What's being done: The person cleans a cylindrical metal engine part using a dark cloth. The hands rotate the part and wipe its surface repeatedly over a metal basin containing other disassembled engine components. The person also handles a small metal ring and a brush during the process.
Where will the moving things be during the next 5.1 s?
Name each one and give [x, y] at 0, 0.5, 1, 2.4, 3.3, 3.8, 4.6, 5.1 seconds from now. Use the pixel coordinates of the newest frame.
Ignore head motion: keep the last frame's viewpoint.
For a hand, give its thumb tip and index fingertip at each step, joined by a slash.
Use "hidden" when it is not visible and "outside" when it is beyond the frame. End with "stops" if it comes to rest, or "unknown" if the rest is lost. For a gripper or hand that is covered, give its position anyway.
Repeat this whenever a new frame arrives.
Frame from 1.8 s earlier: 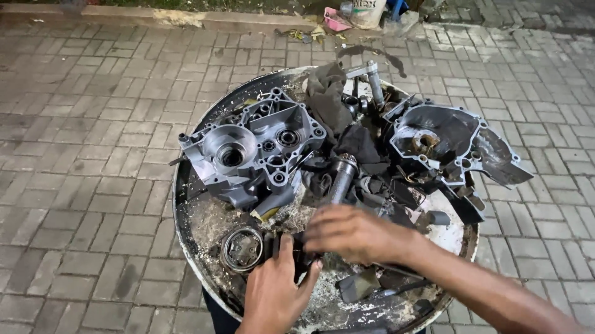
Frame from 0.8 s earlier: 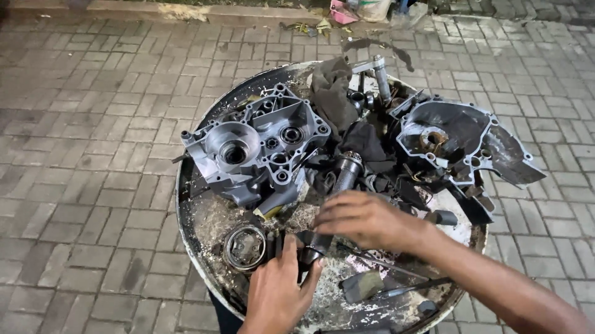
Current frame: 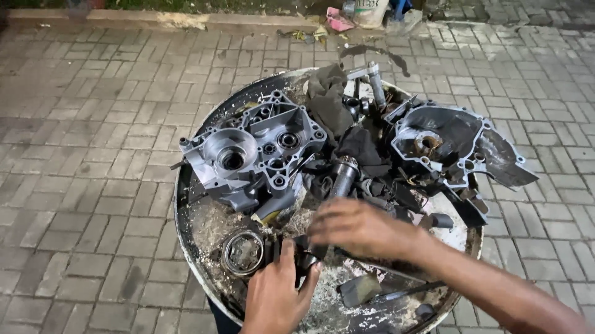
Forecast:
small dark abrasive cloth: hidden hidden [367, 171] [316, 240] [310, 251] [311, 252] [311, 258] [306, 251]
left hand: [319, 264]/[288, 237] [318, 264]/[289, 238] [318, 263]/[290, 241] [318, 264]/[287, 236] [319, 267]/[284, 238] [318, 267]/[286, 238] [316, 266]/[293, 249] [310, 267]/[285, 253]
right hand: [330, 236]/[307, 245] [333, 222]/[317, 224] [376, 176]/[367, 162] [326, 241]/[313, 248] [325, 265]/[310, 259] [328, 267]/[314, 262] [333, 271]/[317, 258] [332, 272]/[307, 251]

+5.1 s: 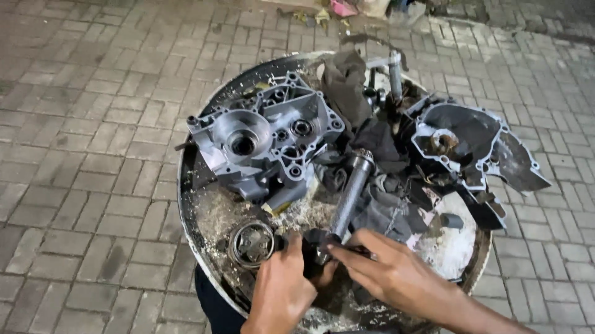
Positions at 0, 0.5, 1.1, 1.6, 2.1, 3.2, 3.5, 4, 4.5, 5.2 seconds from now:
small dark abrasive cloth: [327, 245] [326, 233] [330, 239] [343, 239] [329, 228] [335, 229] stops
left hand: [327, 261]/[298, 245] [329, 253]/[315, 254] [334, 254]/[324, 260] [338, 266]/[321, 269] [338, 260]/[313, 274] [340, 260]/[320, 269] stops
right hand: [353, 268]/[330, 246] [336, 264]/[325, 238] [342, 265]/[328, 241] [358, 264]/[339, 249] [333, 238]/[324, 231] [337, 242]/[326, 236] stops

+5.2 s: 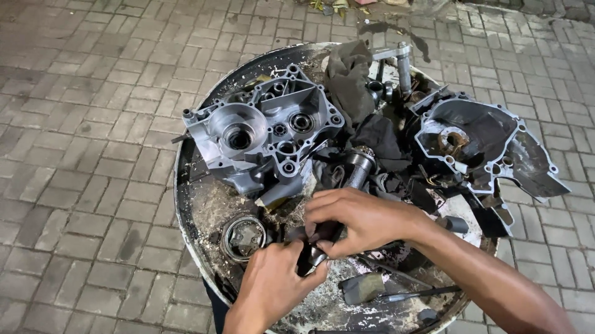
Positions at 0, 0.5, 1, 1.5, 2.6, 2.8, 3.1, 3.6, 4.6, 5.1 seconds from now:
small dark abrasive cloth: [322, 232] [321, 233] [325, 210] [321, 254] [317, 237] [344, 204] [343, 205] [329, 244] [342, 217] [334, 240]
left hand: [325, 262]/[305, 268] [327, 262]/[304, 271] [325, 262]/[310, 266] [331, 261]/[308, 258] [329, 265]/[302, 270] [328, 264]/[306, 258] [328, 263]/[304, 249] [328, 261]/[305, 252] [329, 264]/[310, 260] [328, 262]/[306, 256]
right hand: [322, 248]/[315, 240] [321, 251]/[314, 240] [319, 218]/[314, 211] [338, 267]/[322, 268] [333, 259]/[316, 251] [352, 224]/[340, 215] [354, 226]/[343, 216] [340, 244]/[326, 250] [343, 231]/[348, 232] [337, 259]/[334, 254]

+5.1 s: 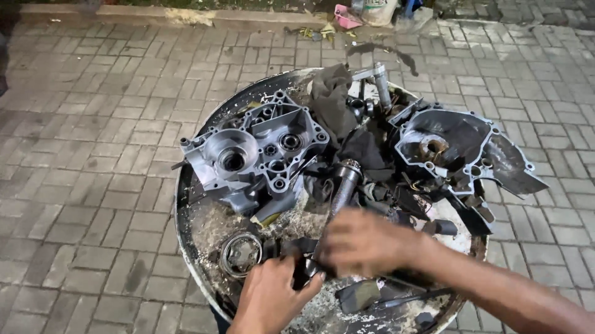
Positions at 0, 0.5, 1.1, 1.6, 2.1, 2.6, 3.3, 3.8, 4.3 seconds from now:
small dark abrasive cloth: [322, 249] [335, 204] [332, 210] [318, 251] [311, 262] [312, 258] [316, 245] [321, 237] [328, 194]
left hand: [320, 272]/[301, 268] [323, 275]/[303, 268] [321, 274]/[301, 262] [320, 269]/[305, 275] [317, 275]/[303, 282] [317, 271]/[303, 272] [318, 271]/[300, 279] [318, 276]/[304, 269] [320, 272]/[301, 265]
right hand: [326, 266]/[322, 262] [337, 220]/[336, 215] [332, 229]/[338, 227] [315, 263]/[311, 261] [319, 286]/[314, 277] [324, 273]/[313, 268] [324, 262]/[314, 255] [326, 247]/[316, 245] [339, 214]/[331, 204]

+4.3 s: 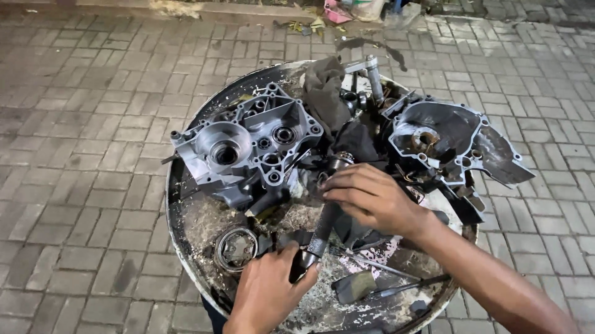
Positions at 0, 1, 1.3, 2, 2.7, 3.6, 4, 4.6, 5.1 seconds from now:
small dark abrasive cloth: [324, 186] [326, 215] [330, 217] [328, 208] [339, 185] [329, 214] [329, 220] [329, 213] [310, 253]
right hand: [335, 205]/[327, 195] [334, 222]/[318, 217] [333, 228]/[317, 232] [338, 215]/[322, 218] [353, 194]/[333, 200] [337, 226]/[322, 232] [349, 216]/[321, 233] [325, 235]/[324, 232] [315, 253]/[316, 254]

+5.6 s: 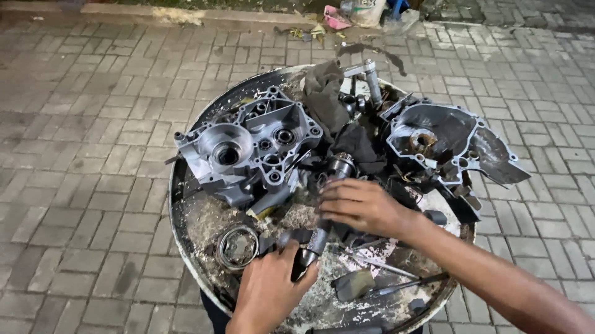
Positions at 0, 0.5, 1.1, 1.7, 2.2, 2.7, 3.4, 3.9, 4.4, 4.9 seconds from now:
small dark abrasive cloth: [322, 203] [312, 247] [321, 226] [337, 184] [318, 216] [332, 186] [328, 211] [348, 177] [329, 197] [337, 176]
right hand: [322, 218]/[318, 222] [316, 251]/[311, 254] [318, 223]/[323, 228] [334, 198]/[331, 197] [320, 223]/[316, 218] [328, 208]/[325, 202] [331, 214]/[330, 213] [354, 185]/[356, 177] [331, 212]/[323, 195] [344, 192]/[328, 185]

